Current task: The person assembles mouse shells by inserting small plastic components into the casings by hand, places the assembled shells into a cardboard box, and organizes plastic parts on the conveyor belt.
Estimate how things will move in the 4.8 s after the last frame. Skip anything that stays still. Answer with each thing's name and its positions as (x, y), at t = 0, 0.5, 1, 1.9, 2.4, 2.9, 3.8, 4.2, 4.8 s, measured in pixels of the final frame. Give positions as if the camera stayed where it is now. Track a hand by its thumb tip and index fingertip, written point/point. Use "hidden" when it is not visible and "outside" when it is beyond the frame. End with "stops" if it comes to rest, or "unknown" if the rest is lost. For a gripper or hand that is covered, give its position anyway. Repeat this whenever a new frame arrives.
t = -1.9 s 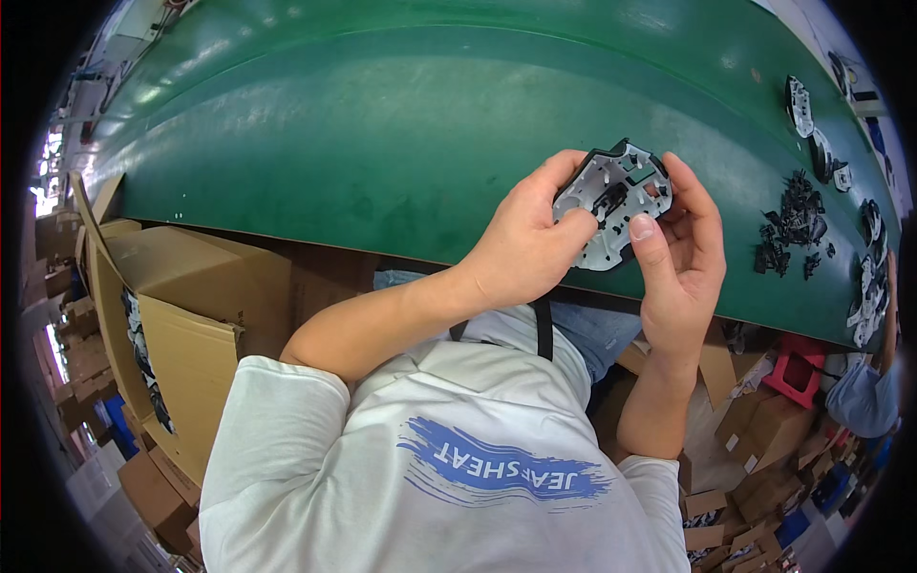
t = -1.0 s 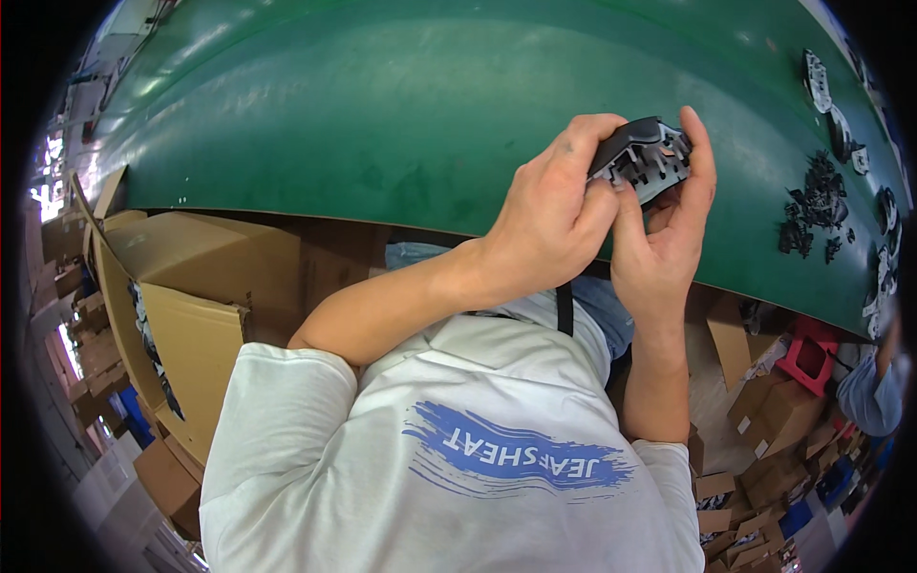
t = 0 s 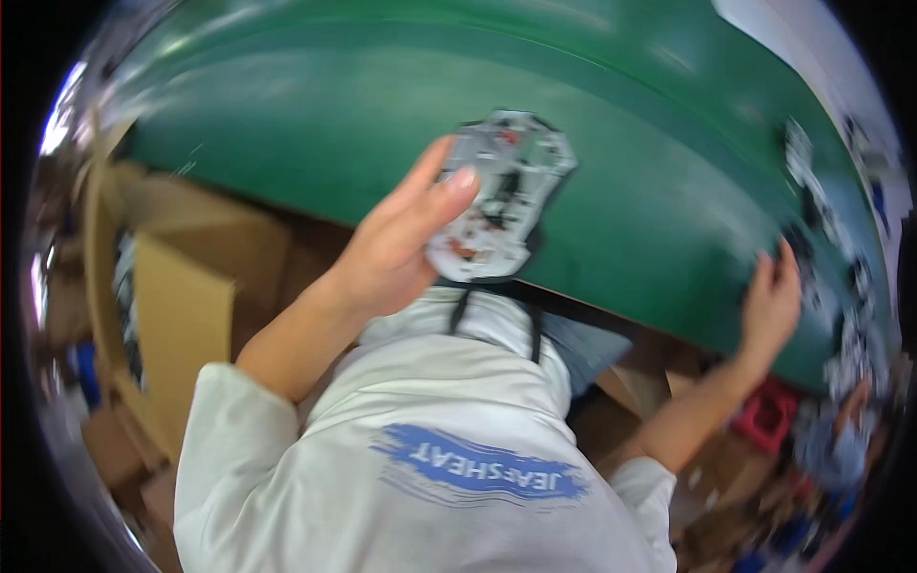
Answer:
gray and black mouse shell: (500, 196) (114, 238) hidden hidden hidden hidden hidden hidden hidden
gray and black mouse shell: (797, 152) (797, 152) (797, 152) (793, 146) (669, 173) (598, 219) (604, 243) (612, 248) (615, 244)
small black plastic insert: hidden hidden (737, 229) (722, 213) (699, 220) (636, 238) (605, 241) (610, 252) (608, 241)
left hand: (456, 165)/(503, 137) (90, 263)/(97, 225) (70, 301)/(73, 299) (785, 167)/(780, 101) (647, 189)/(663, 159) (592, 183)/(620, 193) (602, 198)/(628, 223) (621, 211)/(631, 217) (603, 191)/(647, 216)
right hand: (766, 257)/(780, 244) (753, 222)/(757, 209) (751, 237)/(760, 228) (723, 220)/(733, 212) (695, 233)/(708, 225) (651, 246)/(670, 232) (622, 249)/(627, 238) (624, 252)/(631, 248) (630, 260)/(646, 228)

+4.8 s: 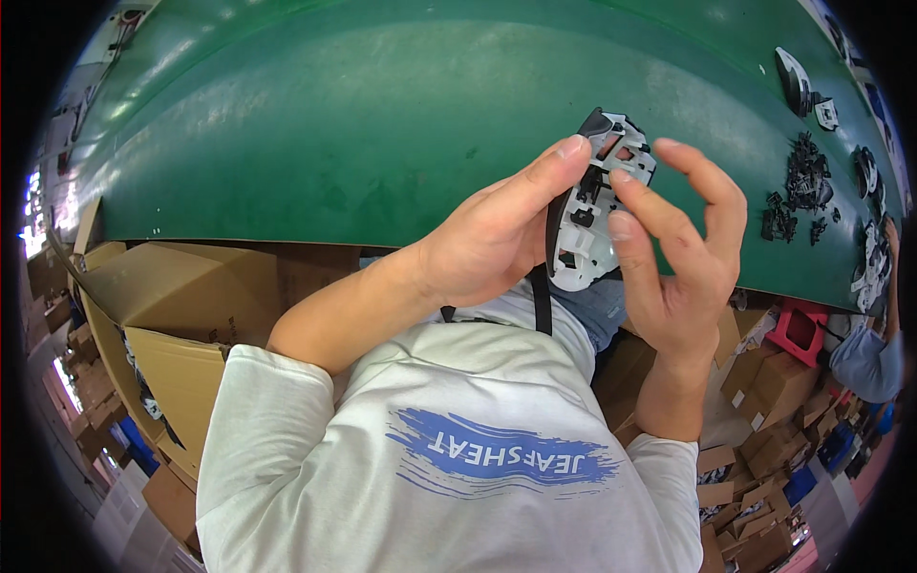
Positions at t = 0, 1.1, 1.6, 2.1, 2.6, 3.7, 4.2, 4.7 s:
gray and black mouse shell: (596, 199) (588, 168) (593, 168) (579, 193) (570, 183) (568, 169) (308, 49) (102, 398)
small black plastic insert: (587, 195) (579, 169) (583, 169) (579, 197) (562, 180) (564, 163) hidden hidden
small black plastic insert: hidden hidden hidden hidden hidden hidden (766, 221) (718, 113)
left hand: (564, 135)/(631, 151) (549, 188)/(555, 141) (552, 180)/(559, 136) (567, 173)/(583, 145) (531, 127)/(581, 132) (535, 143)/(561, 110) (215, 70)/outside (107, 397)/(97, 387)
right hand: (620, 212)/(631, 171) (581, 196)/(629, 124) (583, 182)/(637, 127) (604, 227)/(619, 116) (605, 212)/(645, 117) (570, 247)/(561, 207) (758, 219)/(775, 203) (710, 111)/(714, 99)

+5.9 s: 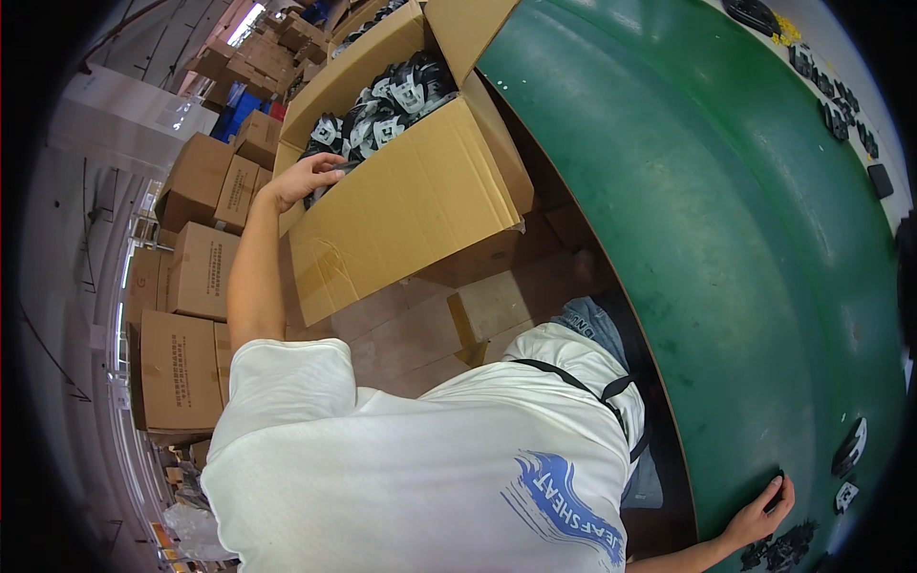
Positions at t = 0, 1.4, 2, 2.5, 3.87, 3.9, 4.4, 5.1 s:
gray and black mouse shell: (850, 447) (850, 452) (806, 427) (773, 421) (750, 437) (751, 435) (747, 437) (738, 444)
small black plastic insert: (779, 481) (781, 485) (770, 487) (772, 433) (745, 435) (745, 434) (744, 434) (735, 435)
left hand: (342, 172)/(343, 163) (848, 466)/(868, 423) (826, 389)/(832, 416) (774, 377)/(794, 395) (758, 393)/(770, 418) (758, 396)/(769, 416) (753, 389)/(767, 412) (751, 395)/(761, 418)
right hand: (779, 482)/(787, 477) (780, 488)/(782, 491) (774, 490)/(778, 493) (766, 442)/(776, 447) (748, 441)/(751, 451) (748, 441)/(751, 450) (740, 442)/(746, 450) (731, 458)/(756, 450)

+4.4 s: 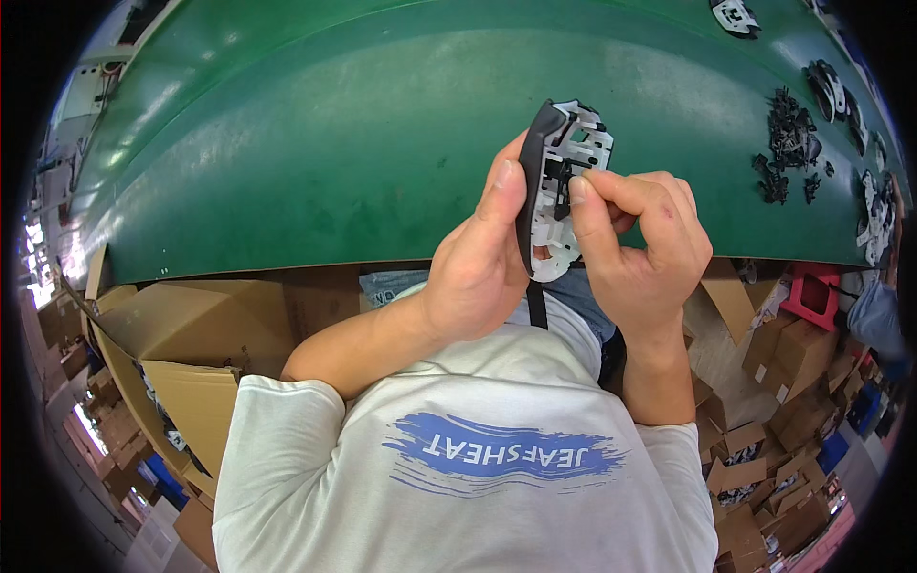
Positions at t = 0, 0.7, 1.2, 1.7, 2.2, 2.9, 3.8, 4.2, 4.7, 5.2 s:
gray and black mouse shell: (562, 191) (565, 208) (574, 207) (544, 179) (537, 175) (535, 205) (141, 444) hidden hidden hidden
gray and black mouse shell: (734, 16) (734, 16) (734, 16) (734, 16) (734, 16) (734, 16) (734, 16) (734, 16) (734, 16) (651, 1)
small black plastic insert: (562, 186) (557, 199) (568, 198) (540, 183) (528, 177) (534, 200) hidden hidden hidden hidden
small black plastic insert: hidden hidden hidden hidden hidden hidden (713, 99) (723, 110) (704, 119) (677, 150)
left hand: (486, 158)/(558, 126) (496, 162)/(561, 138) (528, 197)/(568, 156) (521, 203)/(526, 143) (507, 193)/(511, 142) (515, 215)/(515, 134) (130, 460)/(128, 439) (111, 423)/(107, 412) (665, 11)/outside (670, 11)/outside
right hand: (574, 192)/(587, 195) (588, 220)/(594, 181) (607, 190)/(614, 132) (555, 213)/(584, 128) (533, 197)/(563, 125) (592, 237)/(624, 120) (703, 96)/(705, 75) (713, 109)/(712, 93) (696, 114)/(706, 107) (662, 163)/(678, 144)

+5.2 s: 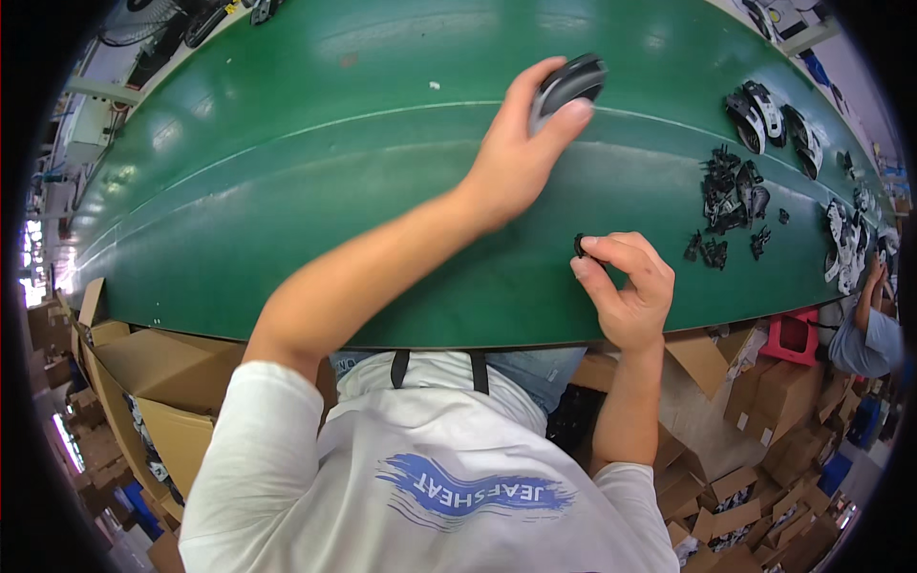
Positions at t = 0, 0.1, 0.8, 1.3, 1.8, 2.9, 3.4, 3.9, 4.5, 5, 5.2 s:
gray and black mouse shell: (567, 93) (516, 170) (432, 299) (453, 309) (450, 310) (451, 278) (335, 307) (104, 436) hidden hidden hidden
gray and black mouse shell: (745, 122) (745, 122) (745, 122) (745, 122) (745, 122) (745, 122) (745, 122) (745, 122) (745, 122) (745, 122) (722, 115)
small black plastic insert: (582, 246) (532, 266) (459, 287) (474, 290) (463, 300) (459, 272) (355, 290) hidden hidden hidden hidden
small black plastic insert: hidden hidden hidden hidden hidden hidden hidden (669, 181) (612, 202) (598, 210) (609, 207)
left hand: (575, 106)/(565, 75) (488, 147)/(530, 129) (393, 275)/(467, 245) (418, 284)/(481, 246) (415, 290)/(472, 248) (442, 283)/(448, 241) (349, 319)/(345, 258) (90, 449)/(83, 413) (82, 375)/(79, 362) (651, 111)/(664, 86) (706, 125)/(725, 100)
right hand: (569, 259)/(580, 241) (524, 278)/(537, 261) (477, 284)/(479, 283) (489, 293)/(495, 285) (489, 301)/(515, 228) (471, 284)/(490, 212) (580, 277)/(610, 208) (671, 186)/(677, 171) (616, 207)/(620, 194) (604, 215)/(610, 211) (614, 211)/(619, 208)

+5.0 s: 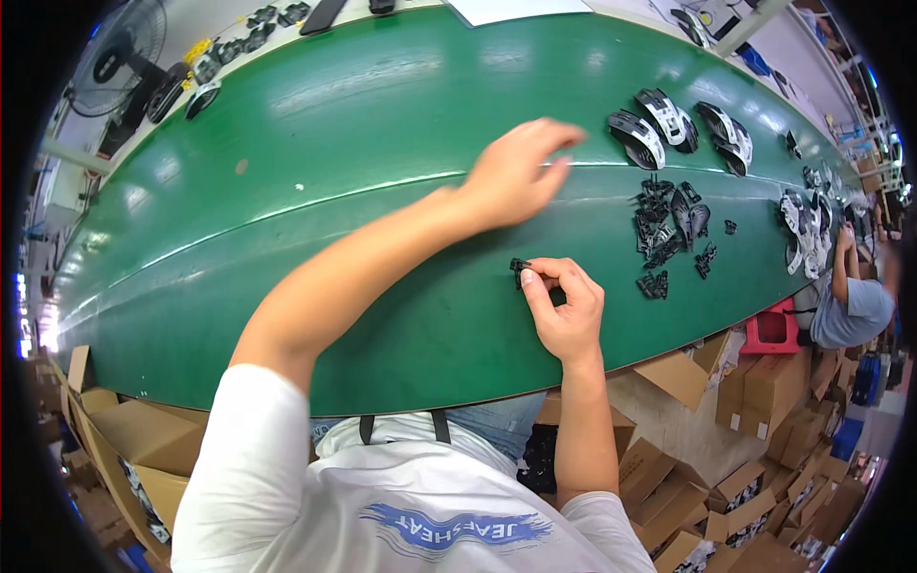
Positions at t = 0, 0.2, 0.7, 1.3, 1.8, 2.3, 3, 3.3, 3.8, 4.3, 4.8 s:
gray and black mouse shell: (636, 139) (642, 143) (477, 222) (381, 394) (385, 389) (368, 384) (375, 401) (379, 410) (378, 414) (387, 418) (386, 412)
small black plastic insert: (520, 269) (530, 265) (510, 321) (420, 339) (412, 351) (382, 383) (389, 397) (391, 399) (398, 398) (410, 404) (405, 398)
left hand: (562, 161)/(574, 131) (630, 155)/(647, 124) (427, 195)/(493, 200) (402, 399)/(384, 331) (344, 346)/(416, 335) (320, 346)/(392, 318) (315, 369)/(403, 336) (320, 377)/(407, 339) (323, 384)/(407, 342) (338, 383)/(414, 348) (346, 371)/(422, 351)
right hand: (527, 273)/(532, 268) (535, 268)/(540, 264) (515, 321)/(526, 313) (438, 335)/(430, 313) (410, 369)/(416, 355) (394, 387)/(396, 386) (401, 396)/(399, 395) (398, 393)/(397, 391) (402, 402)/(403, 398) (415, 398)/(411, 399) (424, 402)/(416, 409)

